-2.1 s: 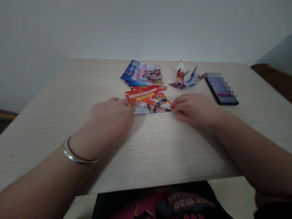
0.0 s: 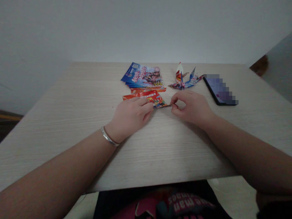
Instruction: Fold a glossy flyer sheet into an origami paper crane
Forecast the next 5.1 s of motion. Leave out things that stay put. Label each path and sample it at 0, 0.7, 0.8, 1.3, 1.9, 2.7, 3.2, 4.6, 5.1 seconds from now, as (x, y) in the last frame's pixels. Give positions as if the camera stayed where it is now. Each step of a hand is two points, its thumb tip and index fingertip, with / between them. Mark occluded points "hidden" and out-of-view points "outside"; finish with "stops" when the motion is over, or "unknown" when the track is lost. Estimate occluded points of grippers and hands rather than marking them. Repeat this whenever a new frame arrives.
partly folded orange and blue flyer sheet: (147, 98) (143, 97) (143, 96) (152, 101) (162, 98) (154, 102) (157, 103) (159, 105) (160, 107)
left hand: (152, 110)/(149, 112) (157, 111)/(155, 112) (156, 111)/(153, 113) (147, 111)/(146, 113) (131, 108)/(130, 109) (149, 110)/(150, 111) (143, 107)/(142, 109) (159, 118)/(156, 100) (154, 115)/(156, 102)
right hand: (174, 105)/(172, 105) (161, 111)/(161, 114) (160, 112)/(161, 115) (171, 111)/(172, 114) (182, 108)/(185, 109) (172, 112)/(173, 113) (175, 113)/(179, 113) (165, 115)/(164, 109) (169, 118)/(164, 105)

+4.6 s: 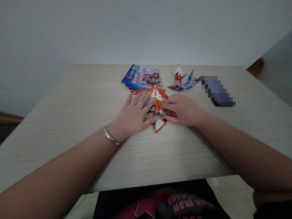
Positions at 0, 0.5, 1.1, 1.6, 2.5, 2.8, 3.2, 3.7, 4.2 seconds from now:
partly folded orange and blue flyer sheet: (157, 107) (158, 109) (159, 109) (160, 109) (165, 110) stops
left hand: (157, 119)/(154, 102) (152, 117)/(154, 103) (146, 115)/(153, 106) (146, 115)/(152, 111) (149, 119)/(150, 116) (148, 122)/(154, 111) (150, 126)/(153, 115) (153, 128)/(154, 117) (155, 133)/(159, 117)
right hand: (163, 116)/(162, 110) (166, 119)/(161, 107) (170, 125)/(163, 112) (168, 121)/(164, 120) (168, 108)/(174, 111) (169, 108)/(173, 109) (169, 108)/(172, 110) (173, 108)/(176, 110) (165, 110)/(169, 107)

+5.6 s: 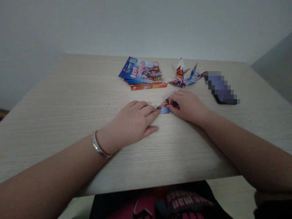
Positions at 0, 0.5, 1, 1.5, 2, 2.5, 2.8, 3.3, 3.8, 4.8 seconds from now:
left hand: (157, 129)/(159, 113) (158, 132)/(158, 114) (155, 129)/(156, 117) (154, 124)/(158, 115) (155, 125)/(158, 116) (155, 124)/(158, 116) (153, 123)/(156, 116) (149, 118)/(146, 119) (155, 123)/(158, 117) (155, 125)/(162, 116)
right hand: (168, 104)/(171, 107) (168, 104)/(171, 107) (169, 105)/(172, 108) (169, 106)/(172, 108) (169, 105)/(171, 108) (169, 105)/(172, 108) (169, 105)/(172, 108) (170, 105)/(173, 108) (168, 104)/(172, 106) (175, 100)/(174, 98)

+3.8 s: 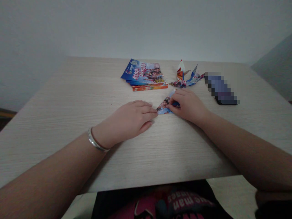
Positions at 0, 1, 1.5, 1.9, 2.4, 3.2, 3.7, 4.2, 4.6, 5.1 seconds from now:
left hand: (154, 122)/(157, 117) (154, 125)/(161, 116) (157, 126)/(161, 117) (156, 125)/(160, 116) (154, 124)/(161, 116) (153, 123)/(160, 118) (154, 121)/(160, 116) (153, 114)/(155, 110) (156, 111)/(155, 111) (151, 110)/(148, 113)
right hand: (167, 104)/(171, 106) (173, 100)/(172, 98) (171, 103)/(167, 106) (170, 113)/(160, 116) (181, 109)/(176, 112) (184, 99)/(179, 98) (169, 112)/(165, 110) (166, 113)/(162, 108) (165, 106)/(163, 108) (166, 105)/(165, 111)

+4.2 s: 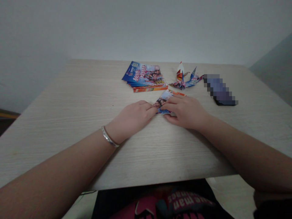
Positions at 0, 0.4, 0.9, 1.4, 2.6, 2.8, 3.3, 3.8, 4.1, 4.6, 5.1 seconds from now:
partly folded orange and blue flyer sheet: (166, 102) (165, 101) (162, 107) (164, 107) (164, 109) (166, 104) (165, 103) (163, 103) (164, 105) (161, 107) (159, 107)
left hand: (153, 115)/(156, 111) (156, 111)/(155, 111) (152, 111)/(149, 114) (145, 111)/(144, 114) (158, 112)/(152, 116) (153, 110)/(149, 114) (147, 112)/(142, 116) (145, 114)/(138, 118) (152, 121)/(148, 123) (151, 120)/(159, 108) (150, 117)/(155, 108)
right hand: (165, 114)/(162, 109) (164, 107)/(163, 109) (165, 106)/(164, 112) (169, 106)/(169, 110) (166, 111)/(163, 113) (171, 108)/(169, 109) (180, 107)/(178, 108) (182, 102)/(182, 103) (170, 110)/(167, 102) (167, 112)/(162, 99) (172, 109)/(164, 97)

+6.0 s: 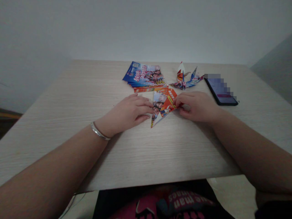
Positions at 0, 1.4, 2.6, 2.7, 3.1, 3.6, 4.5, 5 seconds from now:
partly folded orange and blue flyer sheet: (162, 105) (164, 107) (165, 107) (164, 107) (158, 106) (156, 106) (163, 110) (163, 111)
left hand: (150, 117)/(156, 113) (146, 118)/(153, 114) (146, 119)/(154, 114) (146, 117)/(154, 114) (148, 118)/(149, 116) (149, 114)/(155, 110) (157, 119)/(159, 104) (150, 119)/(155, 109)
right hand: (180, 109)/(176, 109) (168, 110)/(169, 110) (169, 110)/(169, 109) (170, 108)/(168, 108) (175, 111)/(171, 114) (175, 111)/(168, 111) (176, 111)/(163, 107) (177, 111)/(164, 110)

